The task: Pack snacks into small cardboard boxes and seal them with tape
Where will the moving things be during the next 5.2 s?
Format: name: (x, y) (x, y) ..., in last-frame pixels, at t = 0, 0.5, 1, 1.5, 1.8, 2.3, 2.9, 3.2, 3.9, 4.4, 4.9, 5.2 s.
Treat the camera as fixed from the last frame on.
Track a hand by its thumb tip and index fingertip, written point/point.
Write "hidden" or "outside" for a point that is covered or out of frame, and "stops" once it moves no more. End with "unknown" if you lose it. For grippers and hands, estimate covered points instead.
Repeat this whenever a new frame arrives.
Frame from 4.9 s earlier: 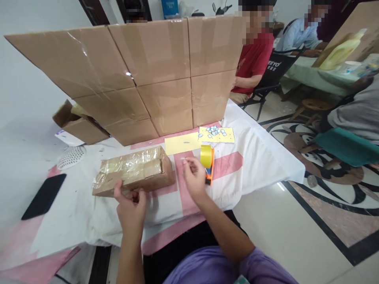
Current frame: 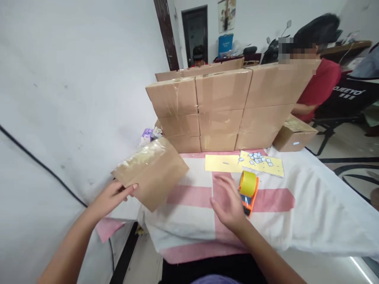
small cardboard box with notched flaps: (153, 172) (187, 200) (192, 193) (193, 189) (189, 189) (190, 190) (180, 191) (179, 191) (184, 192) (185, 197) (188, 197) (185, 194)
left hand: (138, 186)/(132, 194) (172, 196)/(162, 178) (185, 194)/(178, 182) (176, 191)/(176, 202) (173, 192)/(172, 201) (178, 185)/(180, 193) (183, 199)/(174, 210) (180, 204)/(173, 215) (182, 215)/(174, 221) (181, 219)/(172, 213) (178, 217)/(168, 210) (176, 213)/(172, 212)
right hand: (214, 197)/(215, 182) (204, 187)/(206, 184) (200, 204)/(194, 193) (199, 212)/(182, 203) (199, 211)/(180, 203) (201, 206)/(183, 196) (178, 193)/(188, 204) (177, 198)/(186, 211) (180, 212)/(186, 224) (180, 216)/(189, 230) (184, 215)/(190, 224) (178, 210)/(188, 220)

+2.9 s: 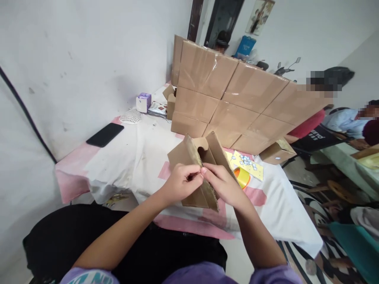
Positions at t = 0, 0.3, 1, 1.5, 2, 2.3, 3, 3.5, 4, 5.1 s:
small cardboard box with notched flaps: (200, 167) (196, 167) (203, 169) (205, 174) (206, 175) (204, 172) (203, 173) (204, 171) (200, 172) (199, 174)
left hand: (202, 175)/(190, 183) (194, 179)/(186, 188) (199, 189)/(189, 193) (199, 192)/(189, 185) (192, 191)/(185, 182) (190, 186)/(185, 185) (195, 188)/(190, 205) (193, 182)/(185, 200) (190, 183)/(182, 197) (190, 184)/(185, 196)
right hand: (200, 168)/(204, 181) (195, 173)/(202, 187) (195, 186)/(201, 198) (197, 190)/(206, 203) (198, 190)/(207, 199) (194, 184)/(205, 195) (192, 182)/(197, 198) (192, 181)/(194, 197) (189, 187)/(187, 200) (194, 180)/(199, 195)

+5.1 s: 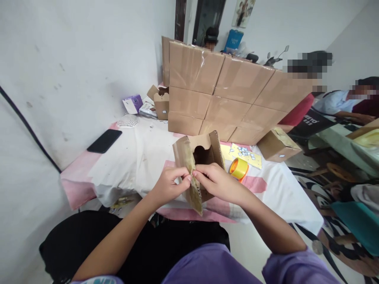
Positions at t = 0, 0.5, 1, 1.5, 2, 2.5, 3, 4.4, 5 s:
small cardboard box with notched flaps: (198, 166) (201, 169) (200, 168) (179, 169) (175, 174) (190, 145) (186, 146) (179, 148) (179, 148)
used strip of tape with cardboard residue: (189, 167) (191, 176) (190, 172) (185, 178) (191, 192) (205, 217) (169, 162) (203, 182) (199, 199)
left hand: (190, 176)/(187, 187) (187, 173)/(184, 187) (183, 178)/(183, 183) (186, 182)/(188, 186) (185, 195)/(190, 198) (194, 220)/(197, 228) (160, 157)/(158, 156) (196, 190)/(209, 187) (202, 196)/(196, 191)
right hand: (193, 172)/(200, 184) (197, 168)/(207, 179) (197, 162)/(205, 173) (188, 172)/(199, 181) (190, 172)/(202, 183) (209, 145)/(214, 157) (179, 145)/(185, 149) (202, 184)/(197, 181) (202, 207)/(203, 203)

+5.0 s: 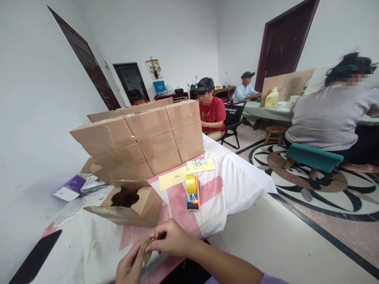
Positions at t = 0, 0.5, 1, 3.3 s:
used strip of tape with cardboard residue: (147, 248) (150, 247) (147, 263) hidden
right hand: (141, 259)/(156, 248) (144, 257)/(148, 241) (145, 274)/(150, 266) (139, 217)/(155, 187)

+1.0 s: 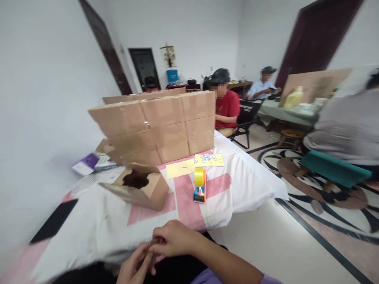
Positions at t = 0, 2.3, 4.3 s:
small cardboard box with notched flaps: (138, 187) (135, 184) (151, 198)
left hand: (155, 250)/(157, 249) (100, 220)/(90, 212) unknown
right hand: (151, 253)/(156, 247) (149, 200)/(165, 175) (162, 214)/(166, 190)

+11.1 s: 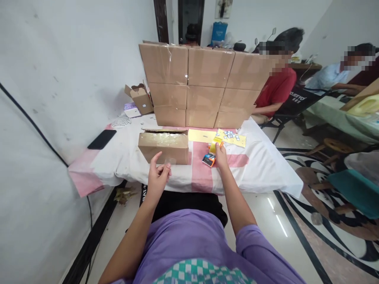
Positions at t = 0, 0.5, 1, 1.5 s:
orange dispenser with yellow tape: (213, 154) (214, 145) stops
strip of clear tape: (168, 168) (173, 163) (148, 131) (154, 138)
left hand: (170, 163)/(163, 152) (170, 168)/(166, 156) (147, 138)/(138, 121) (148, 142)/(153, 140)
right hand: (219, 138)/(215, 142) (177, 159)/(177, 161) (146, 129)/(152, 133) (153, 135)/(158, 132)

